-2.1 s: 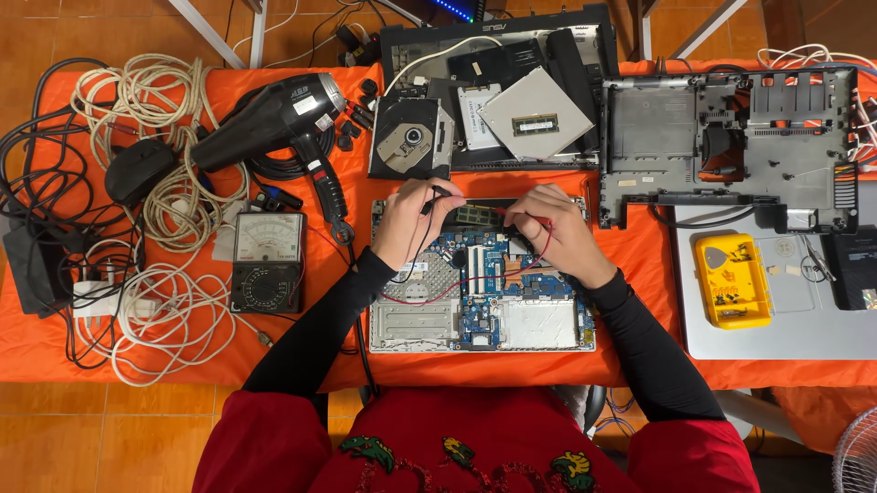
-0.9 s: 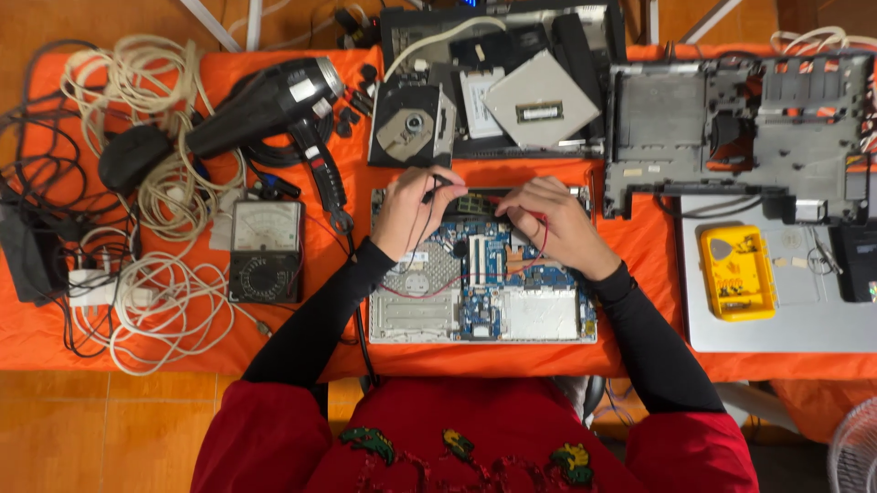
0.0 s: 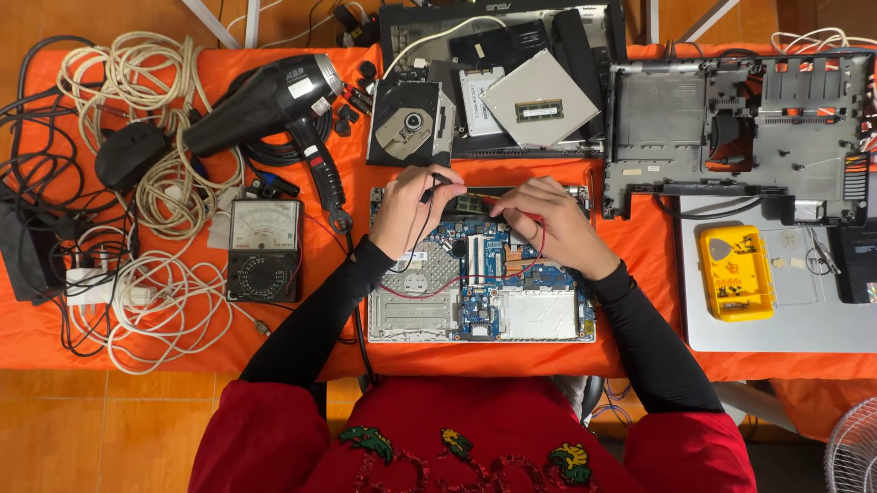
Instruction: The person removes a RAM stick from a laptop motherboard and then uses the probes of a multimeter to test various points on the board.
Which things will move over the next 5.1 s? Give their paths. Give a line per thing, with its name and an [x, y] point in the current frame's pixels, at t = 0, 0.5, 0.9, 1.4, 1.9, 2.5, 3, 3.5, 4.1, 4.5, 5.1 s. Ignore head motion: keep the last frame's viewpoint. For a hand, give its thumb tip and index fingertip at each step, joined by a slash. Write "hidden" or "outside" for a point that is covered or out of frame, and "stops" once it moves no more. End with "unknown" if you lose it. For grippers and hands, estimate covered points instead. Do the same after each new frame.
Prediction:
black multimeter probe: [432, 189] [434, 193] [432, 191] [432, 191] [434, 194] [433, 195] [433, 194] [431, 194] [427, 173] [432, 189] [480, 205]
red multimeter probe: [523, 212] [524, 215] [524, 214] [524, 213] [523, 217] [525, 215] [526, 213] [529, 210] [521, 191] [538, 180] [521, 276]
left hand: [460, 185]/[456, 180] [461, 190]/[458, 180] [459, 189]/[456, 179] [461, 190]/[458, 179] [459, 193]/[458, 182] [460, 194]/[457, 184] [459, 193]/[457, 182] [459, 193]/[456, 182] [450, 181]/[447, 176] [459, 187]/[455, 178] [494, 230]/[500, 195]
right hand: [505, 216]/[496, 212] [507, 216]/[497, 212] [504, 216]/[496, 212] [503, 216]/[495, 212] [503, 220]/[495, 214] [506, 217]/[502, 214] [507, 215]/[504, 216] [511, 211]/[506, 212] [493, 224]/[504, 194] [520, 187]/[514, 168] [518, 282]/[518, 268]

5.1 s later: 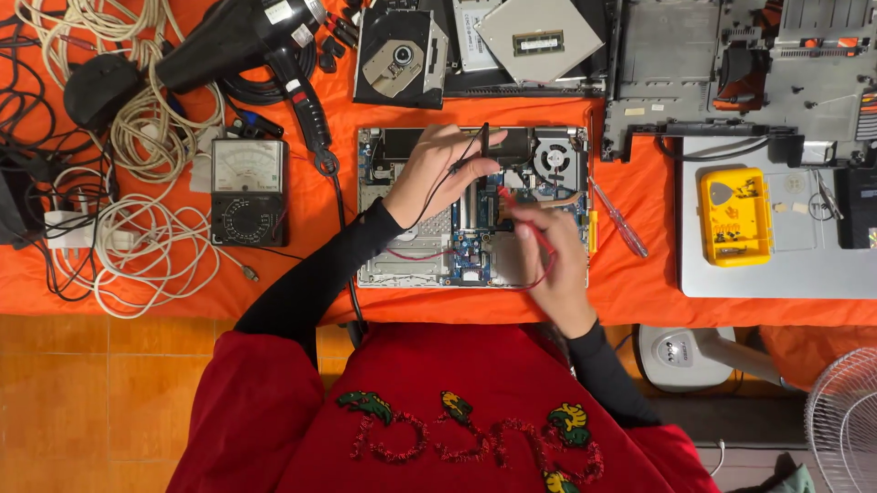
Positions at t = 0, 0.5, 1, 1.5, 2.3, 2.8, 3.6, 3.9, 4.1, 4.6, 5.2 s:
black multimeter probe: [482, 142] [494, 150] [497, 151] [487, 159] [489, 157] [488, 155] [484, 159] stops
red multimeter probe: [525, 219] [507, 244] [505, 245] [499, 250] [500, 256] [496, 250] stops
left hand: [497, 170]/[504, 132] [507, 174]/[512, 140] [507, 176]/[510, 144] [499, 182]/[504, 156] [498, 178]/[503, 152] [498, 179]/[503, 154] stops
right hand: [521, 225]/[521, 210] [507, 247]/[501, 238] [497, 253]/[492, 240] [496, 254]/[493, 246] [494, 262]/[487, 251] [492, 271]/[480, 258] [490, 278]/[480, 263] [489, 276]/[480, 261] [488, 276]/[478, 260] [494, 281]/[478, 264] [494, 282]/[479, 263]

